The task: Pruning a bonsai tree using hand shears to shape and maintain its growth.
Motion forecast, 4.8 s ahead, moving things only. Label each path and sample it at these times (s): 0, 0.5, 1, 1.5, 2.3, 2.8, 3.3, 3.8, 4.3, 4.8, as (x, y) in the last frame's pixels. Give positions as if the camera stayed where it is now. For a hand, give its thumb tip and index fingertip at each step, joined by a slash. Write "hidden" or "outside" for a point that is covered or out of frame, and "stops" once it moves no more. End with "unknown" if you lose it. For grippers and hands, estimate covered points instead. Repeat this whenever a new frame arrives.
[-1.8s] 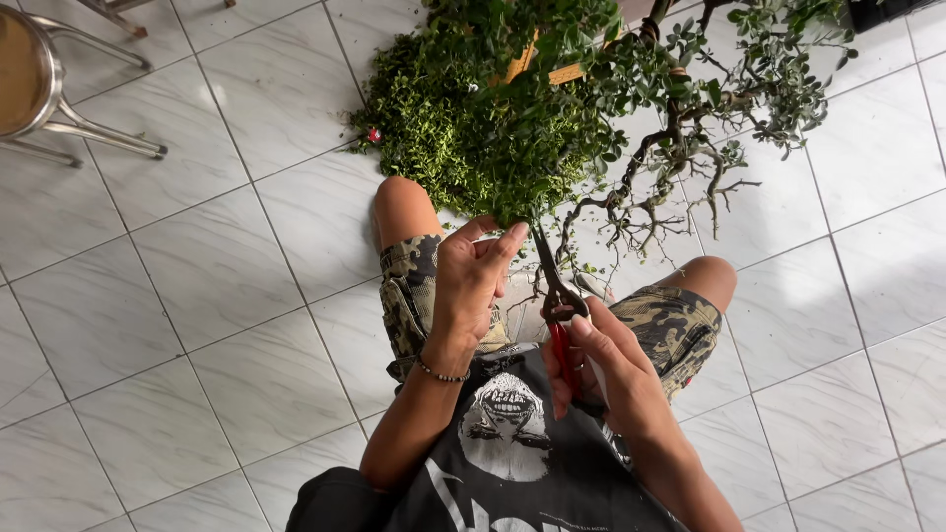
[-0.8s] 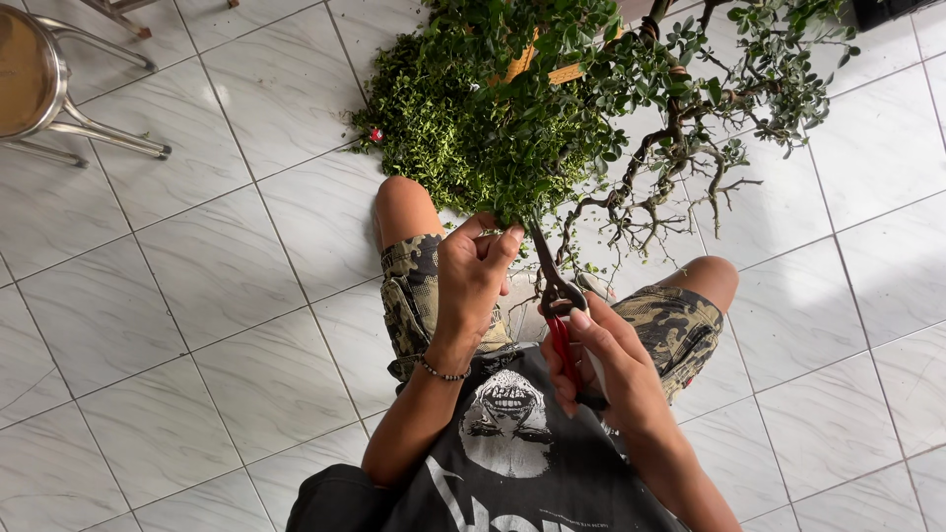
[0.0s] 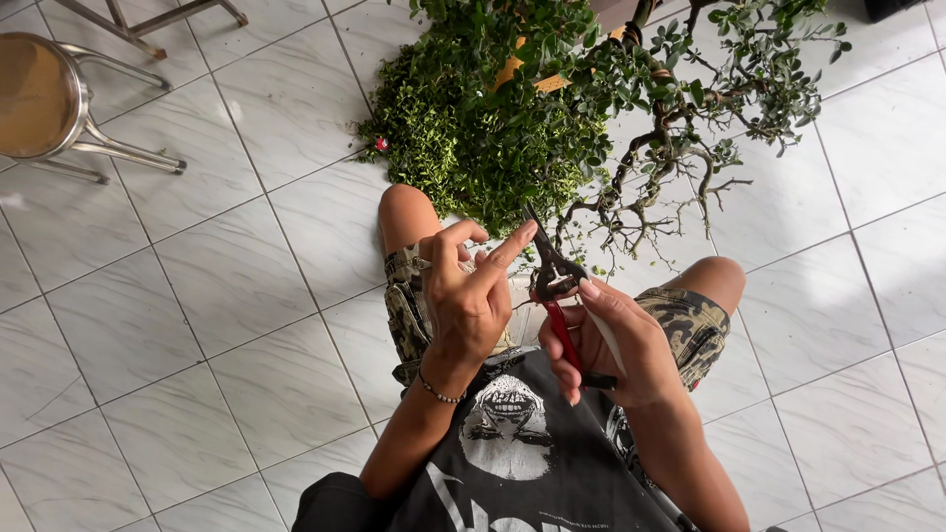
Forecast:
red and white handled pruning shears: (557, 279) (557, 270) (561, 270) (547, 274) (650, 308) (608, 305) (572, 277) (564, 281) (557, 275) (572, 282)
left hand: (479, 254)/(533, 224) (479, 246)/(531, 214) (480, 247)/(535, 214) (476, 249)/(526, 215) (494, 198)/(532, 191) (495, 207)/(519, 201) (516, 206)/(523, 205) (516, 204)/(521, 205) (512, 204)/(518, 203) (527, 216)/(527, 200)
right hand: (587, 289)/(544, 300) (587, 282)/(550, 291) (590, 281)/(554, 287) (560, 286)/(538, 292) (661, 333)/(634, 331) (598, 329)/(599, 305) (561, 303)/(581, 272) (554, 307)/(578, 278) (545, 303)/(577, 269) (563, 308)/(572, 279)

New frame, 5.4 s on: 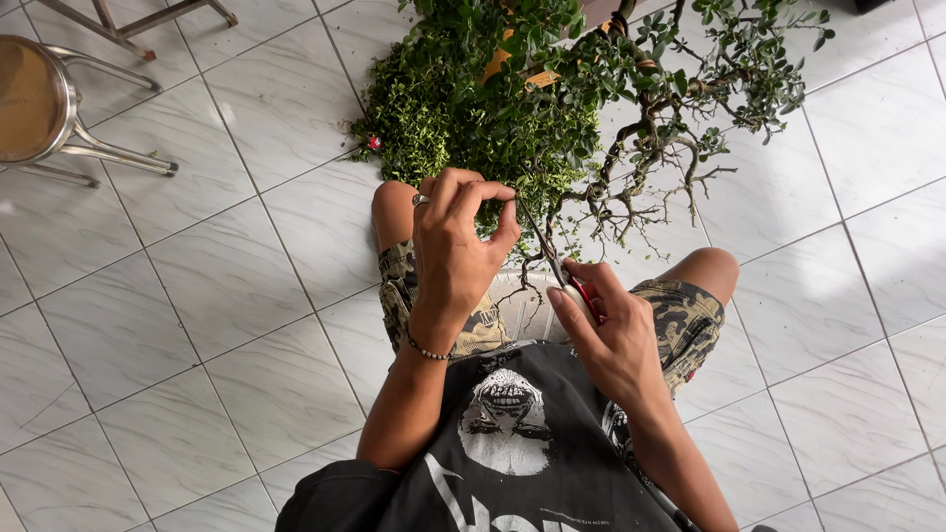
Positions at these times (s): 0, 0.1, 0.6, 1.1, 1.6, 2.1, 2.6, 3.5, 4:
red and white handled pruning shears: (562, 273) (562, 272) (561, 272) (558, 273) (558, 272) (559, 272) (557, 273) (568, 274) (546, 300)
left hand: (509, 207)/(507, 194) (509, 202)/(508, 191) (514, 194)/(513, 187) (503, 196)/(502, 193) (515, 193)/(509, 186) (513, 195)/(508, 188) (513, 192)/(506, 190) (442, 192)/(444, 213) (494, 221)/(470, 192)
right hand: (557, 295)/(568, 270) (556, 292)/(563, 270) (556, 295)/(564, 273) (550, 295)/(561, 272) (550, 295)/(561, 272) (548, 291)/(561, 269) (546, 293)/(560, 271) (559, 303)/(576, 268) (567, 323)/(547, 331)

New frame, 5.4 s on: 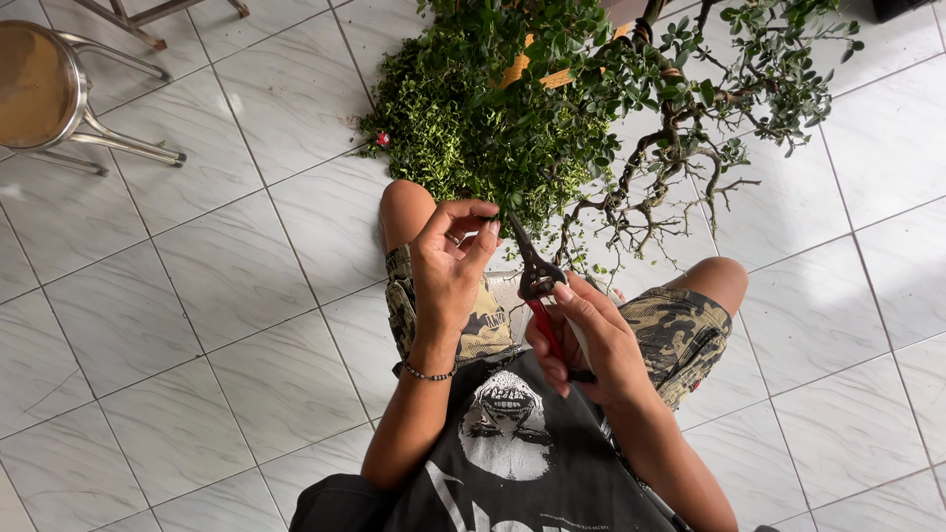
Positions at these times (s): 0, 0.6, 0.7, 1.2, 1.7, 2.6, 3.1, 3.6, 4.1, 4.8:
red and white handled pruning shears: (541, 281) (539, 287) (539, 286) (542, 281) (541, 283) (531, 286) (557, 314) (612, 377) (690, 294) (685, 237)
left hand: (495, 222)/(491, 210) (484, 208)/(479, 198) (485, 204)/(481, 194) (485, 202)/(481, 192) (489, 210)/(483, 198) (488, 218)/(484, 206) (474, 228)/(472, 208) (463, 223)/(458, 215) (541, 272)/(518, 281) (507, 215)/(506, 212)
right hand: (564, 288)/(530, 293) (550, 300)/(525, 308) (549, 302)/(526, 305) (548, 295)/(548, 322) (543, 297)/(542, 318) (539, 301)/(518, 302) (562, 331)/(561, 354) (639, 398)/(602, 383) (682, 298)/(715, 290) (678, 238)/(715, 232)

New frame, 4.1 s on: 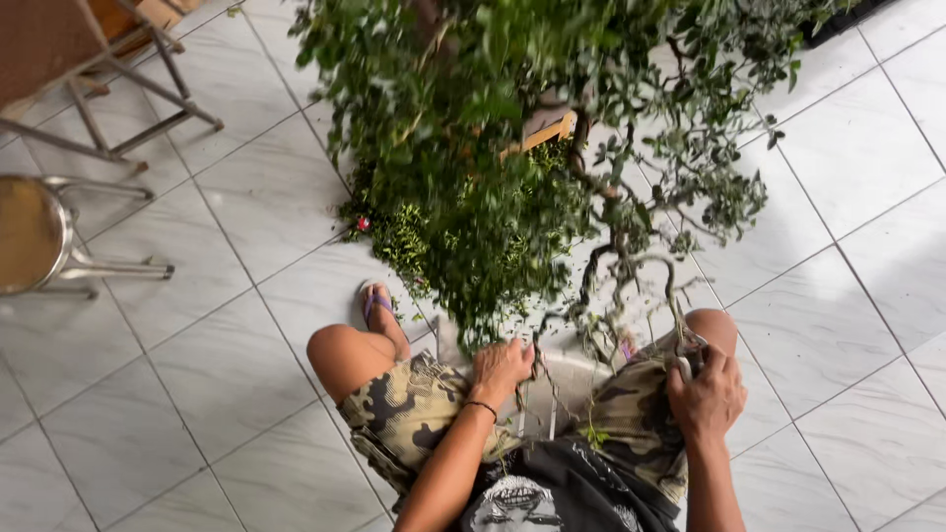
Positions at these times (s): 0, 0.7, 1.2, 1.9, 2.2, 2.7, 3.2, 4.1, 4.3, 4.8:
red and white handled pruning shears: (683, 359) (668, 304) (807, 298) (689, 265) (683, 273) (679, 260) (673, 255) (751, 252) (710, 248) (697, 235)
left hand: (536, 345)/(516, 355) (499, 292)/(498, 289) (440, 284)/(445, 293) (466, 294)/(463, 290) (472, 296)/(467, 293) (488, 297)/(469, 252) (487, 287)/(467, 243) (388, 250)/(398, 235) (467, 262)/(480, 242) (490, 275)/(506, 263)
right hand: (675, 363)/(706, 354) (661, 305)/(694, 297) (816, 319)/(753, 298) (680, 278)/(689, 337) (673, 287)/(692, 338) (672, 279)/(673, 317) (668, 279)/(667, 298) (739, 290)/(776, 230) (698, 286)/(735, 225) (692, 270)/(722, 213)

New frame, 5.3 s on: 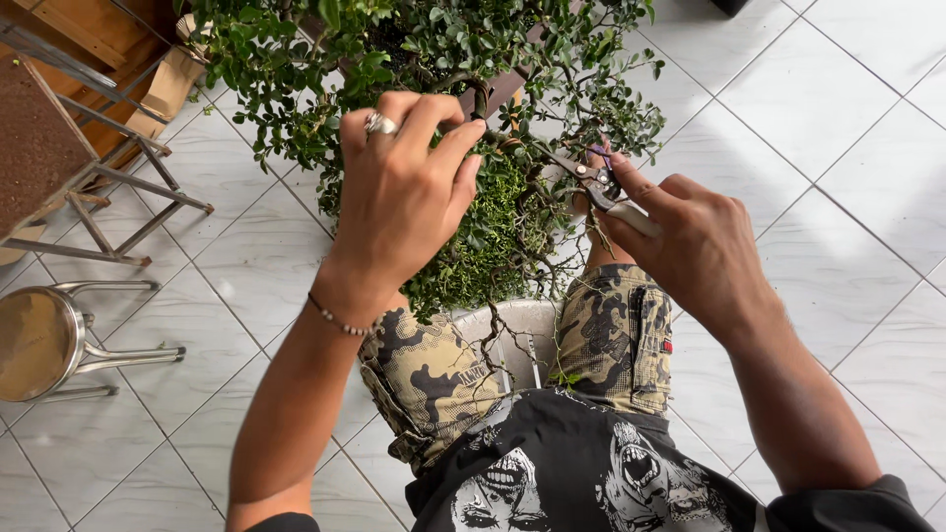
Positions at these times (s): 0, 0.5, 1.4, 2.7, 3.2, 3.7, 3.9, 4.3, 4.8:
red and white handled pruning shears: (600, 185) (613, 186) (607, 178) (618, 158) (618, 176) (605, 180) (604, 181) (603, 181) (607, 152)
left hand: (476, 155)/(478, 128) (520, 166)/(521, 140) (512, 154)/(503, 160) (514, 154)/(502, 156) (518, 152)/(509, 151) (515, 150)/(509, 152) (517, 150)/(507, 151) (515, 149)/(503, 151) (509, 149)/(502, 153)
right hand: (607, 222)/(609, 157) (616, 225)/(631, 160) (610, 203)/(609, 168) (615, 190)/(604, 139) (642, 201)/(625, 142) (628, 188)/(615, 147) (629, 187)/(612, 146) (614, 180)/(610, 149) (633, 173)/(601, 116)

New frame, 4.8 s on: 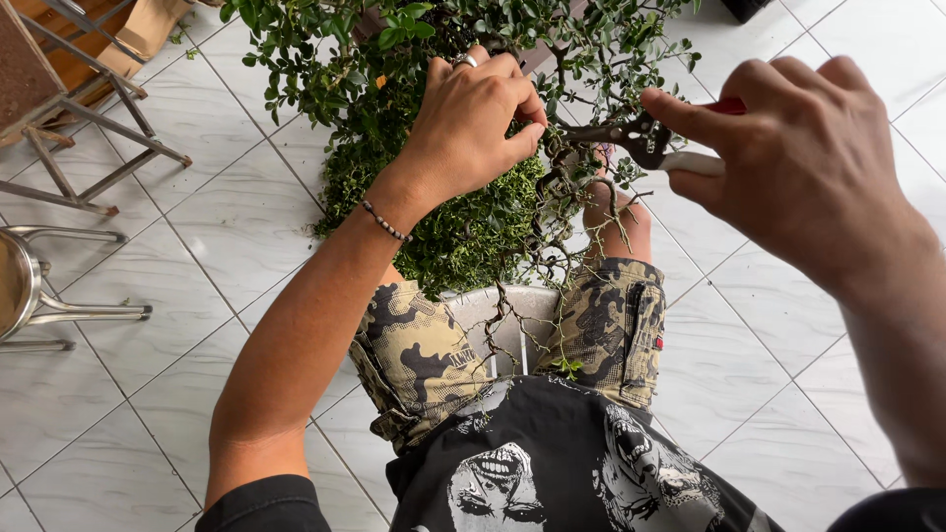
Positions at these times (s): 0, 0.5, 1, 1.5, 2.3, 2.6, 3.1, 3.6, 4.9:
red and white handled pruning shears: (643, 139) (624, 128) (663, 82) (681, 145) (670, 154) (668, 155) (723, 143) (641, 292) (604, 334)
left hand: (537, 126)/(529, 130) (543, 133)/(537, 133) (528, 118)/(527, 96) (561, 137)/(567, 120) (563, 106)/(554, 98) (540, 84)/(534, 84) (293, 191)/(285, 189) (412, 290)/(398, 259) (388, 308)/(368, 286)
right hand: (667, 164)/(643, 101) (654, 151)/(629, 71) (690, 120)/(693, 25) (701, 164)/(692, 104) (676, 188)/(681, 129) (673, 186)/(677, 130) (711, 170)/(727, 123) (632, 299)/(622, 294) (586, 336)/(602, 319)

